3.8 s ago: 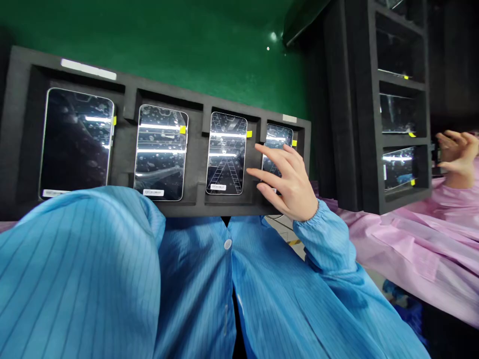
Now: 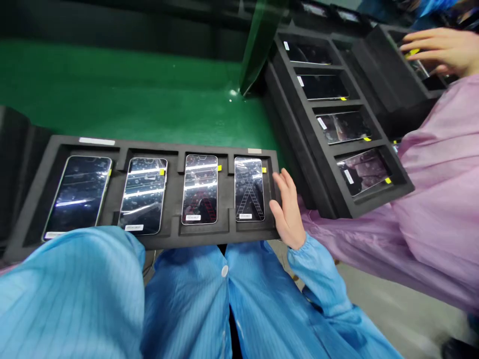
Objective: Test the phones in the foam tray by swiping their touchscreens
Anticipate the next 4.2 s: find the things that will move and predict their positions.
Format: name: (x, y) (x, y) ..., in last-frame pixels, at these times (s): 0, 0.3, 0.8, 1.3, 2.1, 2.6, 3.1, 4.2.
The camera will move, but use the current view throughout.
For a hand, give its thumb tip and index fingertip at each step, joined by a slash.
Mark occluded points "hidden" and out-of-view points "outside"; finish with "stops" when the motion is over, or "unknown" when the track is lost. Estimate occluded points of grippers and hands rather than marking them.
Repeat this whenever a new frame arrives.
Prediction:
right hand: (270, 199)/(272, 174) (225, 172)/(221, 162) (215, 174)/(213, 165) (210, 187)/(207, 177) (188, 240)/(184, 224) (193, 162)/(192, 155) (197, 178)/(196, 171) (222, 233)/(213, 218)

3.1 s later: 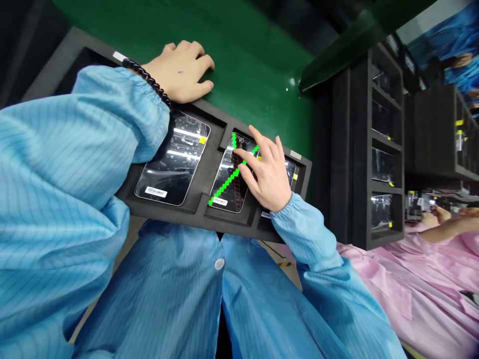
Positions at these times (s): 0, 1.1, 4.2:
right hand: (239, 164)/(234, 154) (246, 228)/(237, 209) (287, 174)/(282, 163)

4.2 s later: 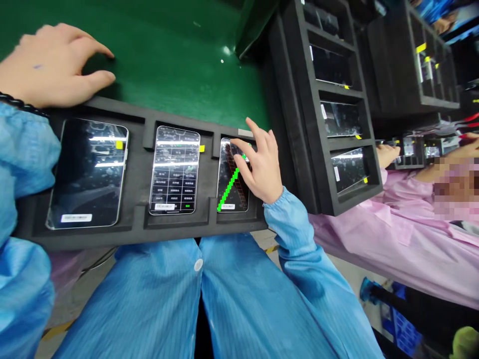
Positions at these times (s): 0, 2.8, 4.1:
left hand: (113, 75)/(111, 52) (157, 193)/(151, 137) (163, 212)/(157, 169)
right hand: (236, 154)/(231, 143) (260, 172)/(258, 154) (241, 202)/(251, 176)

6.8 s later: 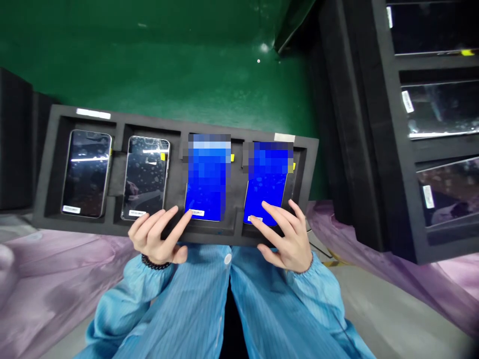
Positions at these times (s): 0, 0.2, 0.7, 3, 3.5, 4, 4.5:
smartphone with screen film and yellow tab: (267, 184) (267, 184) (267, 184) (255, 231) (245, 299) (241, 332) (262, 284)
left hand: (186, 254)/(190, 212) (187, 253)/(189, 213) (186, 251)/(191, 213) (244, 221)/(236, 187) (221, 274)/(226, 233) (207, 311)/(214, 246) (253, 263)/(254, 232)
right hand: (259, 241)/(250, 219) (259, 240)/(250, 220) (259, 240)/(251, 220) (419, 285)/(376, 257) (296, 336)/(283, 304) unknown

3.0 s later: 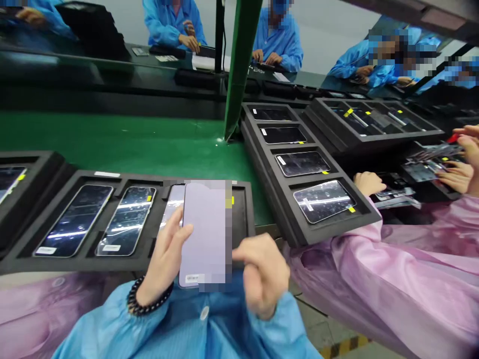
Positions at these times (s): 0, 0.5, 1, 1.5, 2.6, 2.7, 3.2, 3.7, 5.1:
smartphone with screen film and yellow tab: (205, 234) (187, 268) (178, 281) (205, 271) (191, 275) (190, 275) (187, 270) (192, 250) (228, 215)
smartphone with screen film and yellow tab: (174, 206) (174, 206) (174, 206) (174, 206) (174, 206) (174, 206) (174, 206) (174, 206) (178, 218)
left hand: (193, 218)/(194, 207) (176, 252)/(183, 235) (162, 276)/(174, 242) (203, 260)/(209, 244) (183, 260)/(196, 243) (182, 259)/(197, 242) (182, 256)/(195, 233) (186, 236)/(196, 220) (174, 183)/(177, 193)
right hand: (261, 222)/(257, 222) (208, 253)/(211, 258) (211, 290)/(214, 286) (207, 229)/(211, 243) (204, 238)/(188, 222) (204, 237)/(187, 222) (201, 232)/(183, 220) (234, 225)/(214, 201) (240, 235)/(230, 226)

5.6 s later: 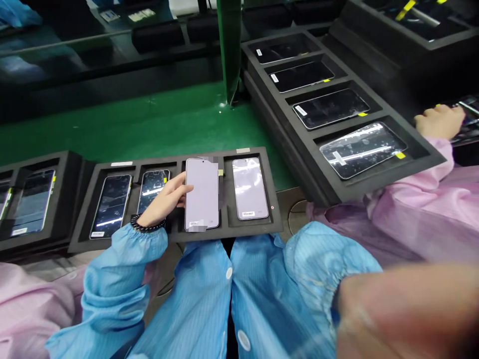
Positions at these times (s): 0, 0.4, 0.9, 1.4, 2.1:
smartphone with screen film and yellow tab: (202, 194) (195, 218) (201, 248) (205, 259) (210, 241)
left hand: (196, 189)/(200, 178) (179, 203)/(186, 186) (190, 228)/(202, 203) (193, 245)/(210, 215) (206, 228)/(214, 211)

